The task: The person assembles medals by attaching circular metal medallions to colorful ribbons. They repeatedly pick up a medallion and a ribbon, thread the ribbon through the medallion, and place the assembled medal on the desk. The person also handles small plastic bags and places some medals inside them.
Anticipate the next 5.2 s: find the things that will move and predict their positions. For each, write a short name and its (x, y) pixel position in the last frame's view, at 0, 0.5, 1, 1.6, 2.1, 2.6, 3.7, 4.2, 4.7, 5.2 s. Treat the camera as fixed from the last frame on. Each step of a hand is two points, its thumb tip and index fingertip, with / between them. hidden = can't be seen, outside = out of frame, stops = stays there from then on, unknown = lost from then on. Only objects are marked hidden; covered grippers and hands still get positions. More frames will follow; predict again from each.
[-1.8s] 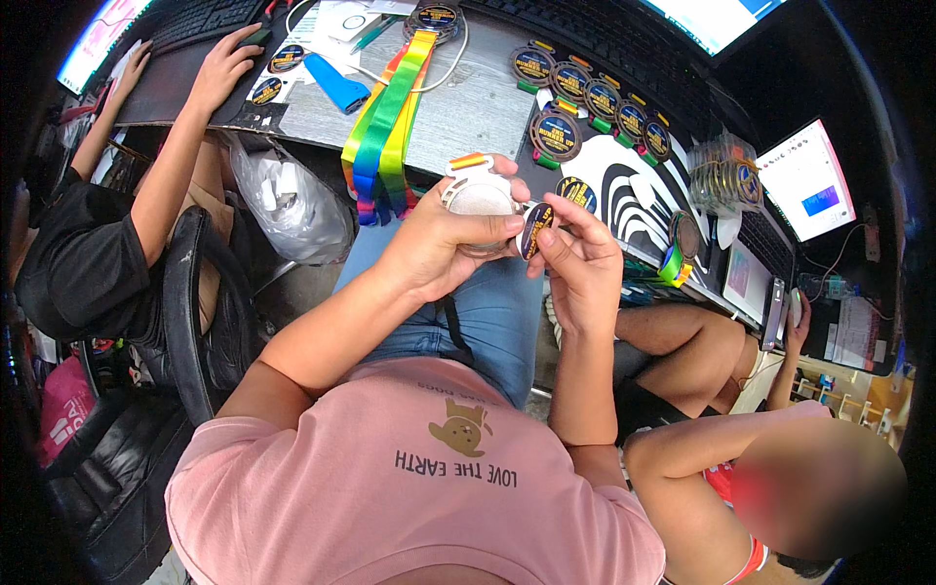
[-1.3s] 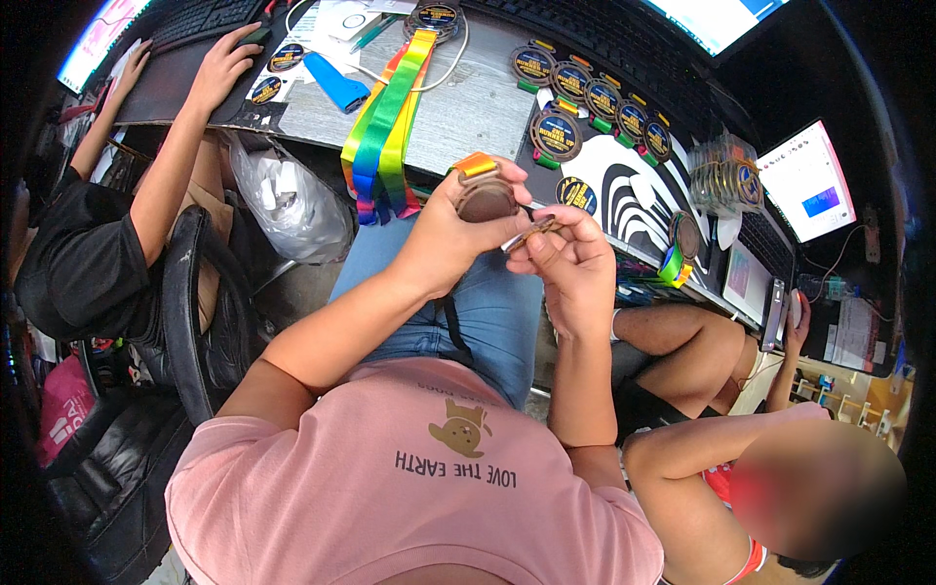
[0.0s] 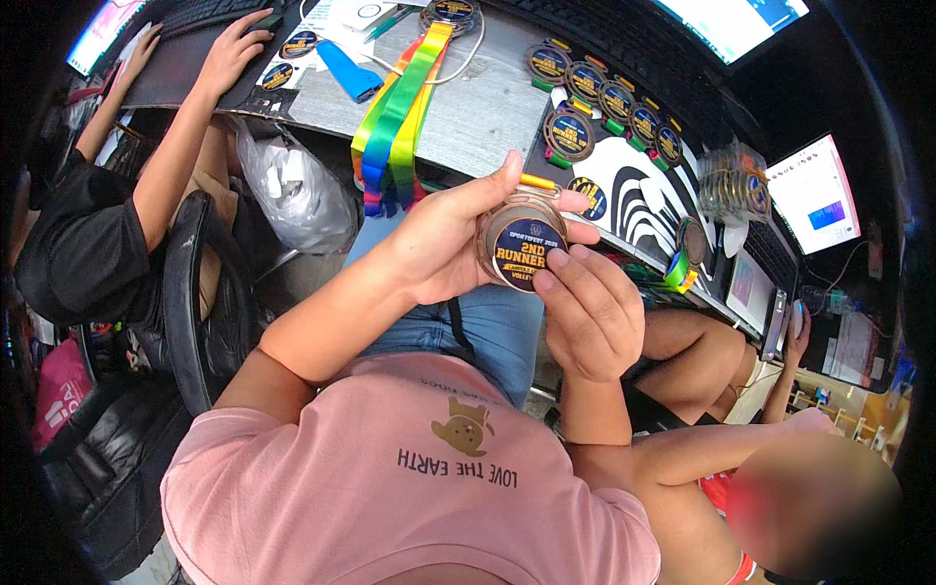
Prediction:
bronze medal with rainbow ribbon: (522, 240) (520, 245) (519, 245) (519, 245) (520, 237) (507, 225) (514, 225) (515, 221) (514, 221) (504, 207)
round navy runner-up sticker: (528, 252) (521, 250) (521, 248) (520, 246) (521, 238) (508, 225) (514, 225) (515, 223) (514, 222) (504, 208)
left hand: (508, 148)/(580, 200) (507, 148)/(582, 207) (505, 147)/(584, 208) (506, 150)/(583, 208) (543, 206)/(569, 206) (523, 229)/(545, 192) (505, 161)/(562, 193) (508, 159)/(562, 190) (507, 157)/(561, 186) (487, 141)/(552, 167)
right hand: (538, 284)/(538, 273) (535, 280)/(535, 272) (539, 278)/(536, 268) (540, 276)/(536, 263) (528, 277)/(521, 248) (659, 211)/(667, 202) (527, 227)/(521, 205) (528, 226)/(525, 204) (530, 223)/(528, 201) (531, 258)/(525, 231)

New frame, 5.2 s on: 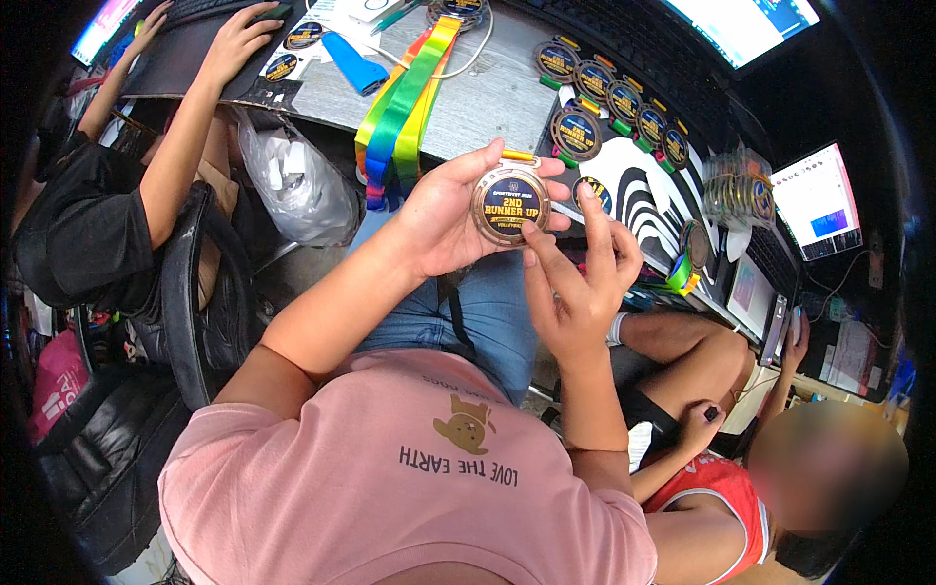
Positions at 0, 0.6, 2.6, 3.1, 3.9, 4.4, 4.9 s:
bronze medal with rainbow ribbon: (510, 205) (519, 215) (516, 247) (468, 311) hidden hidden hidden
round navy runner-up sticker: (510, 206) (519, 216) (516, 247) hidden hidden hidden hidden
left hand: (495, 138)/(560, 166) (504, 146)/(571, 175) (530, 169)/(579, 212) (478, 327)/(491, 320) (543, 302)/(542, 318) (575, 229)/(578, 265) (633, 178)/(639, 218)
right hand: (536, 258)/(531, 230) (549, 213)/(571, 177) (601, 204)/(529, 193) (663, 233)/(634, 256) (702, 298)/(725, 241) (589, 243)/(600, 241) (530, 247)/(544, 249)

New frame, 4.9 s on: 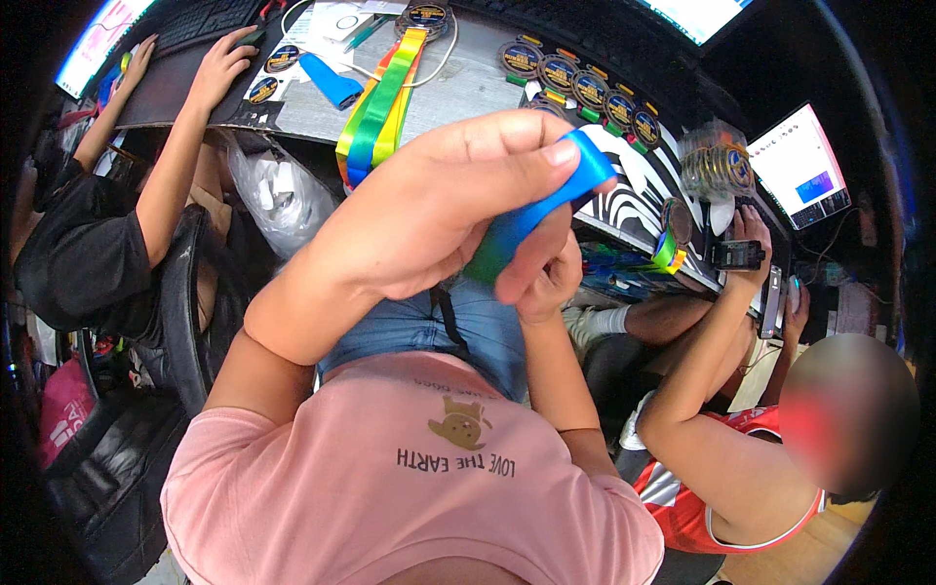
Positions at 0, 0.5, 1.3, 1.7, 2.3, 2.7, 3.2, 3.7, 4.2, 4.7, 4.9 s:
bronze medal with rainbow ribbon: hidden hidden (444, 261) (454, 260) (465, 248) (626, 186) (492, 274) (500, 227) (511, 227) (590, 151) (586, 146)
round navy runner-up sticker: hidden hidden hidden hidden hidden hidden (492, 274) (500, 227) (511, 227) (590, 151) (586, 146)
left hand: (574, 141)/(594, 183) (581, 156)/(598, 160) (545, 213)/(571, 167) (544, 158)/(548, 120) (493, 162)/(538, 132) (455, 261)/(514, 289) (499, 281)/(527, 233) (501, 237)/(528, 199) (499, 236)/(524, 204) (557, 241)/(573, 199) (567, 258)/(577, 211)
right hand: (511, 238)/(524, 239) (481, 238)/(483, 232) (465, 261)/(476, 238) (472, 254)/(480, 239) (492, 254)/(494, 244) (562, 257)/(572, 225) (569, 228)/(557, 202) (530, 213)/(544, 169) (535, 213)/(548, 168) (603, 145)/(613, 131) (598, 139)/(605, 126)

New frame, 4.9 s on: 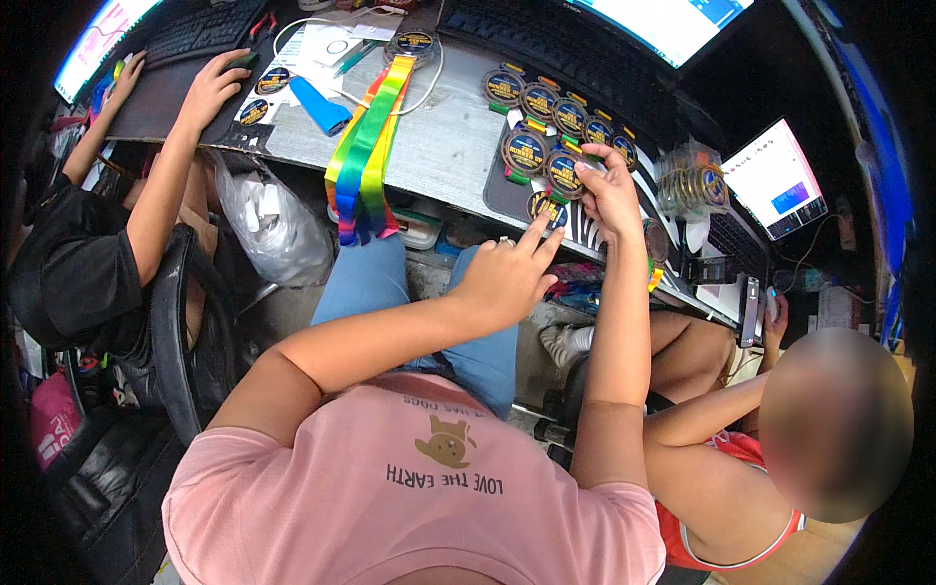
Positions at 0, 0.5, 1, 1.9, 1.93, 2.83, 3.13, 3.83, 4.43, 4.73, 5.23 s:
bronze medal with rainbow ribbon: (566, 173) (563, 169) (561, 168) (561, 171) (561, 171) (561, 171) (561, 169) (558, 166) stops
round navy runner-up sticker: (566, 173) (563, 169) (561, 168) (561, 171) (561, 171) (561, 171) (561, 169) (558, 166) stops
bronze medal with rainbow ribbon: (658, 240) (658, 240) (658, 240) (669, 246) (673, 245) (468, 145) (488, 122) (488, 113) (483, 113) (478, 135) (486, 155)
round navy runner-up sticker: (548, 209) (554, 212) (579, 228) stops
round navy runner-up sticker: hidden (546, 209) (570, 225) stops
left hand: (548, 280)/(557, 235) (540, 275)/(553, 231) (553, 286)/(569, 239) (558, 306)/(570, 261) (559, 301)/(566, 262) (497, 157)/(479, 140) (515, 141)/(484, 125) (502, 134)/(495, 120) (498, 131)/(490, 116) (516, 176)/(488, 139) (516, 186)/(494, 157)
right hand: (577, 164)/(584, 151) (573, 161)/(578, 145) (571, 159)/(576, 147) (651, 242)/(682, 243) (655, 244)/(687, 244) (580, 172)/(594, 162) (572, 167)/(584, 156) (568, 164)/(575, 152) (563, 160)/(570, 148) stops

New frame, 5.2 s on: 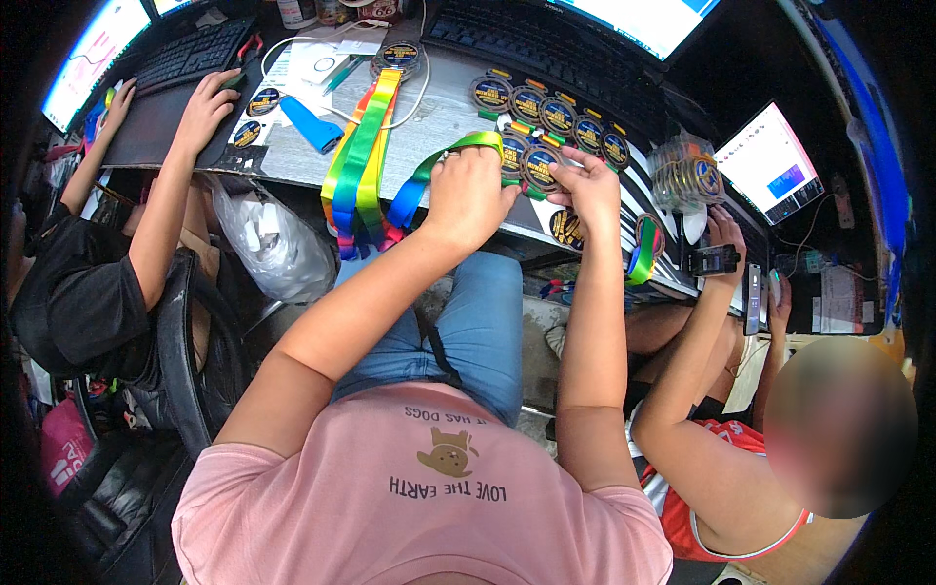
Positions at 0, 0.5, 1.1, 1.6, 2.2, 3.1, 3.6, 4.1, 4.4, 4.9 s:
bronze medal with rainbow ribbon: (475, 164) (473, 165) (472, 165) (472, 165) (464, 246) (454, 242) (454, 260) (457, 247) stops
round navy runner-up sticker: (572, 227) (572, 227) (572, 227) (572, 227) (584, 234) (527, 236) (536, 242) stops
right hand: (551, 165)/(561, 151) (550, 163)/(561, 150) (550, 164)/(560, 150) (549, 161)/(560, 149) (590, 236)/(598, 222) (534, 247)/(547, 206) (536, 252)/(545, 207) (538, 255)/(549, 211) stops

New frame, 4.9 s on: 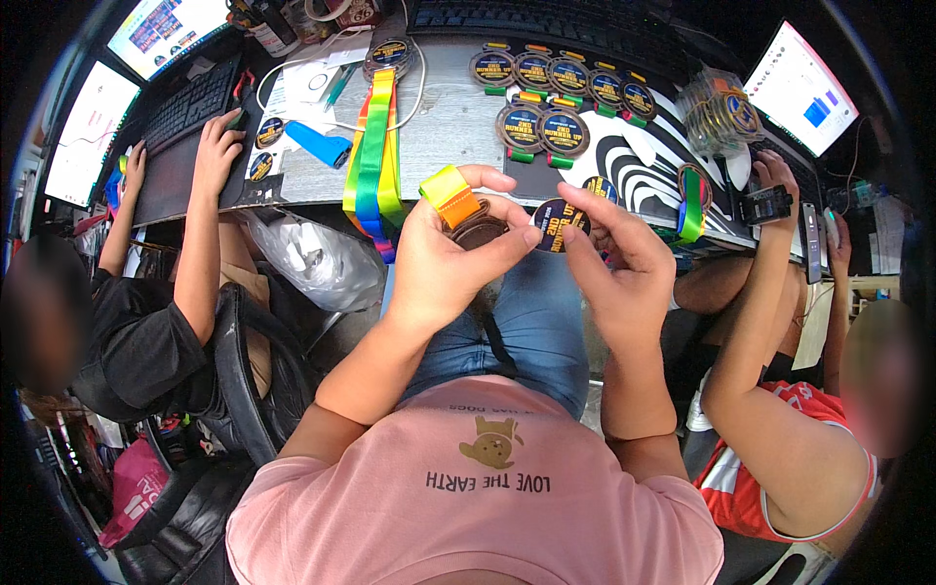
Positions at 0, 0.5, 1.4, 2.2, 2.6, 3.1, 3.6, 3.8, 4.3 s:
bronze medal with rainbow ribbon: (480, 240) (487, 267) (493, 231) (499, 250) (507, 259) (504, 262) (505, 261) (504, 260) (511, 250)
round navy runner-up sticker: (559, 225) (541, 239) (557, 202) (570, 235) (512, 265) (508, 265) (509, 263) (509, 261) (511, 249)
left hand: (530, 235)/(509, 186) (523, 233)/(519, 191) (538, 220)/(513, 179) (479, 150)/(551, 165) (481, 146)/(566, 158) (479, 145)/(568, 160) (478, 142)/(568, 159) (504, 170)/(562, 155) (522, 234)/(550, 153)
right hand: (566, 236)/(569, 190) (547, 239)/(538, 196) (559, 217)/(568, 199) (586, 260)/(590, 258) (531, 297)/(524, 295) (526, 294)/(523, 296) (526, 292)/(525, 293) (525, 291)/(516, 283) (538, 301)/(522, 290)

